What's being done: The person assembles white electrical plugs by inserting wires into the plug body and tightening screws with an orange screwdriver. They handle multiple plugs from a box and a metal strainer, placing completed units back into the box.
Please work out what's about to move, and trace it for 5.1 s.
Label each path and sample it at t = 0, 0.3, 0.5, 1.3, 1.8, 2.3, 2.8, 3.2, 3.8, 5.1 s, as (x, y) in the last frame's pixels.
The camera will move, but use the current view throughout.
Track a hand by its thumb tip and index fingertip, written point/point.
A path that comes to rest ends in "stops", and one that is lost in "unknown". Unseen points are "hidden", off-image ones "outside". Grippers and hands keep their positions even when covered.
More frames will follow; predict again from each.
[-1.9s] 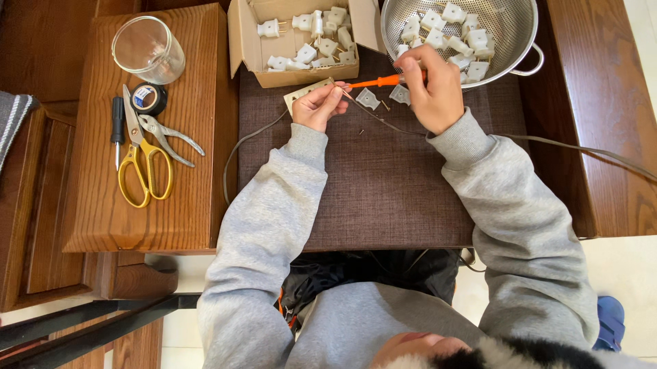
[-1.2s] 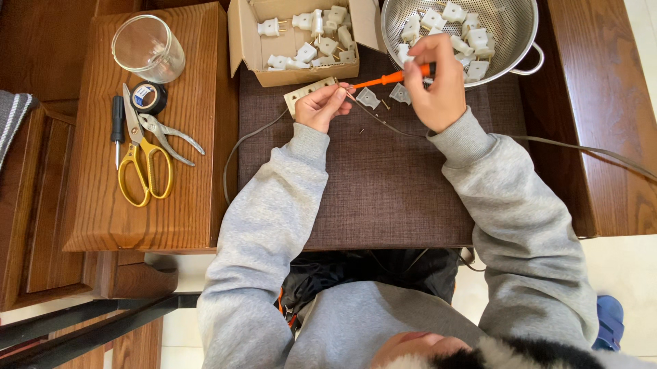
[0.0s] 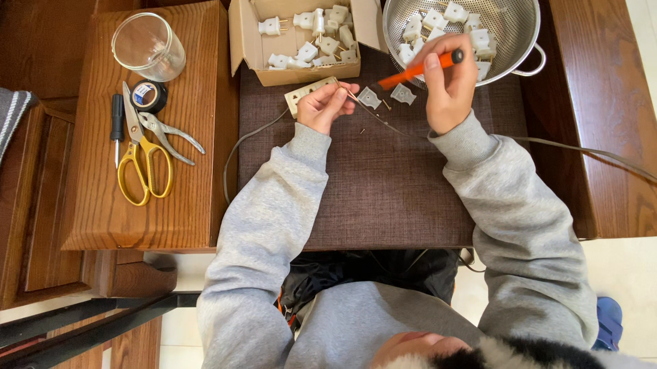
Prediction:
orange screwdriver: (416, 71) (378, 106) (385, 108) (411, 90) (397, 83) (391, 91) (393, 87) (389, 87) (388, 84) (385, 83)
gray cable with stripped end: (395, 129) (363, 107) (363, 109) (391, 123) (397, 128) (397, 128) (398, 129) (397, 127) stops
right hand: (433, 53)/(434, 56) (368, 109)/(368, 104) (370, 111)/(375, 110) (392, 77)/(386, 86) (407, 67)/(411, 74) (395, 80)/(402, 85) (388, 79)/(401, 78) (399, 82)/(405, 75) (394, 75)/(403, 73) (391, 79)/(403, 77)

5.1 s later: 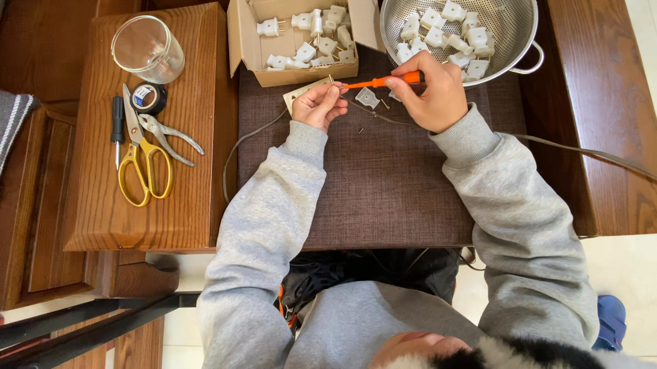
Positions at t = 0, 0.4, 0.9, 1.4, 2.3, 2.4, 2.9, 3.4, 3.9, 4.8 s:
orange screwdriver: (382, 81) (383, 81) (389, 86) (388, 90) (390, 89) (389, 90) (387, 94) (388, 87) (389, 91) (388, 93)
right hand: (388, 77)/(400, 75) (390, 76)/(402, 75) (396, 81)/(399, 77) (397, 87)/(397, 85) (392, 90)/(398, 80) (392, 91)/(398, 88) (393, 93)/(396, 91) (393, 90)/(398, 83) (402, 84)/(406, 94) (397, 89)/(406, 97)

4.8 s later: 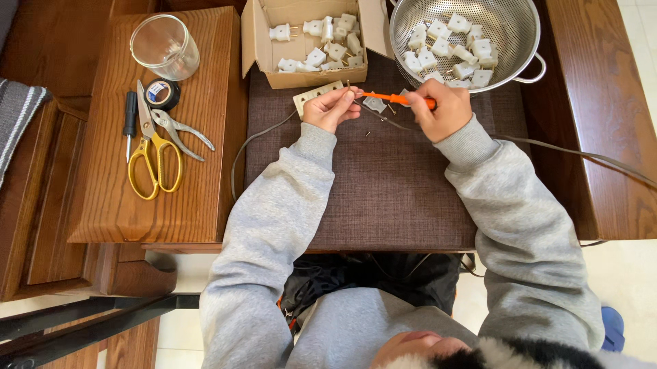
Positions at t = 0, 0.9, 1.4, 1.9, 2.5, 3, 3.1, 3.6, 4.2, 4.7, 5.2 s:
orange screwdriver: (397, 98) (389, 93) (389, 95) (390, 97) (398, 98) (405, 81) (401, 87) (404, 92) (410, 99) (402, 89) (402, 89)
gray cable with stripped end: (402, 127) (402, 125) (398, 124) (399, 126) (397, 121) (402, 160) (409, 174) (400, 167) stops
brass plug pin: (348, 84) (348, 84) (345, 83) (348, 83) (346, 81) (371, 123) (376, 151) (372, 111) (364, 109) (360, 117) (361, 117)
left hand: (352, 93)/(354, 87) (351, 92)/(354, 86) (350, 91)/(353, 85) (350, 92)/(353, 85) (349, 89)/(352, 82) (369, 130)/(375, 134) (372, 157)/(378, 159) (370, 117)/(375, 112) (365, 111)/(360, 103) (359, 123)/(358, 115) (355, 99)/(367, 102)
right hand: (406, 95)/(414, 103) (405, 95)/(408, 92) (402, 100)/(410, 78) (398, 100)/(401, 92) (401, 96)/(394, 85) (416, 85)/(410, 71) (407, 94)/(403, 83) (408, 100)/(409, 92) (409, 113)/(417, 99) (393, 116)/(396, 108) (394, 104)/(392, 103)

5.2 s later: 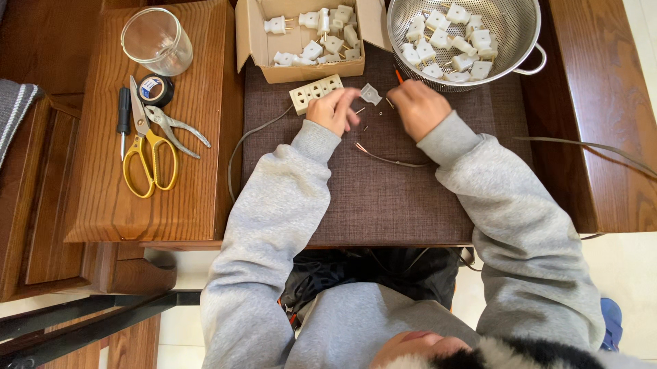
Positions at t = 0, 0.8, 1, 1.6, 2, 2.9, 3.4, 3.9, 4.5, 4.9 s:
brass plug pin: (389, 103) (389, 103) (389, 103) hidden hidden (389, 102) (380, 94) (372, 104) (369, 101) (368, 98)
white plug shell half: hidden (422, 90) (418, 89) (376, 97) (364, 92) (350, 81) (366, 97) (373, 113) (374, 108) (377, 103)
left hand: (352, 93)/(365, 95) (326, 102)/(355, 77) (334, 90)/(355, 76) (364, 97)/(368, 87) (356, 95)/(358, 76) (342, 87)/(344, 68) (359, 100)/(362, 81) (371, 108)/(374, 96) (364, 99)/(369, 91) (365, 98)/(367, 91)
right hand: (393, 97)/(390, 97) (420, 105)/(418, 87) (420, 102)/(418, 96) (389, 102)/(383, 95) (375, 108)/(377, 94) (389, 112)/(395, 104) (387, 97)/(383, 96) (376, 107)/(374, 110) (370, 117)/(374, 97) (375, 109)/(374, 97)

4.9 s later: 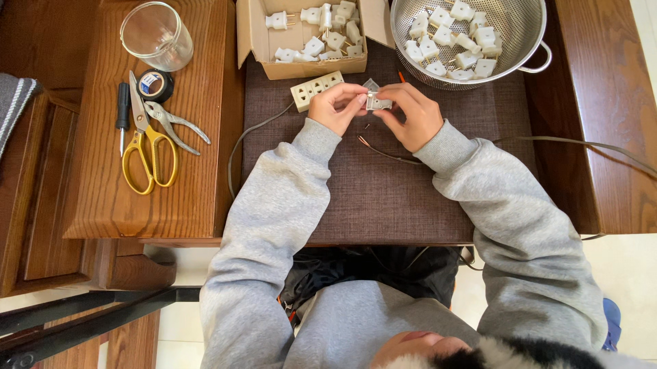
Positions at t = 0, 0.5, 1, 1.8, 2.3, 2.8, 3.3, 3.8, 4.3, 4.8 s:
orange screwdriver: (401, 77) (401, 77) (401, 77) (408, 96) (410, 93) (398, 79) (390, 86) (390, 86) (392, 90) (394, 93)
brass plug pin: (370, 96) (372, 100) (372, 100) (351, 84) (346, 83) (342, 74) (344, 78) (345, 80) (346, 81) (349, 85)
white plug shell half: (379, 101) (380, 106) (378, 108) (387, 126) stops
left hand: (366, 96)/(369, 89) (369, 103)/(371, 95) (369, 102)/(370, 95) (349, 85)/(352, 74) (342, 81)/(344, 72) (339, 78)/(343, 69) (342, 80)/(347, 74) (342, 81)/(347, 76) (346, 83)/(351, 79) (349, 88)/(353, 81)
right hand: (376, 108)/(376, 96) (380, 105)/(380, 99) (384, 102)/(378, 92) (413, 106)/(430, 103) (416, 105)/(426, 98) (412, 82)/(408, 74) (403, 88)/(399, 80) (403, 89)/(396, 79) (399, 91)/(396, 82) (399, 93)/(399, 93)

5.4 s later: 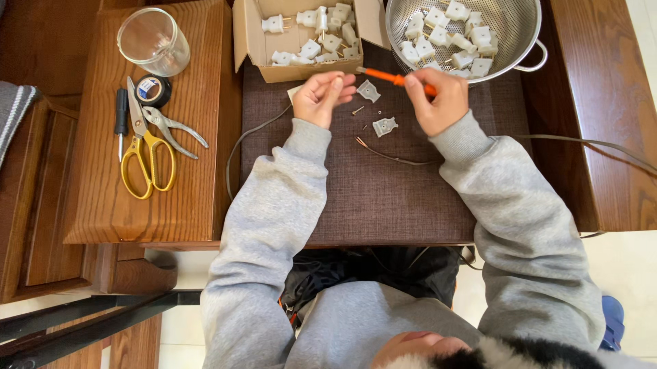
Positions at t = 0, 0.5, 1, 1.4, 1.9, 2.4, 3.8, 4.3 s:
brass plug pin: (342, 78) (363, 96) (366, 99) (373, 107) (372, 102) (373, 104) stops
white plug shell half: (384, 127) (384, 127) (384, 126) (386, 100) (381, 105) (380, 107) (389, 99) (389, 102)
left hand: (339, 79)/(342, 71) (362, 99)/(363, 87) (366, 101)/(366, 93) (373, 108)/(372, 97) (370, 105)/(367, 98) (371, 106)/(370, 98) (376, 107)/(375, 95) (379, 112)/(375, 104)
right hand: (408, 78)/(403, 83) (401, 99)/(412, 96) (381, 132)/(382, 121) (387, 101)/(386, 94) (384, 105)/(377, 97) (384, 105)/(378, 99) (380, 102)/(380, 92) (382, 104)/(378, 99)

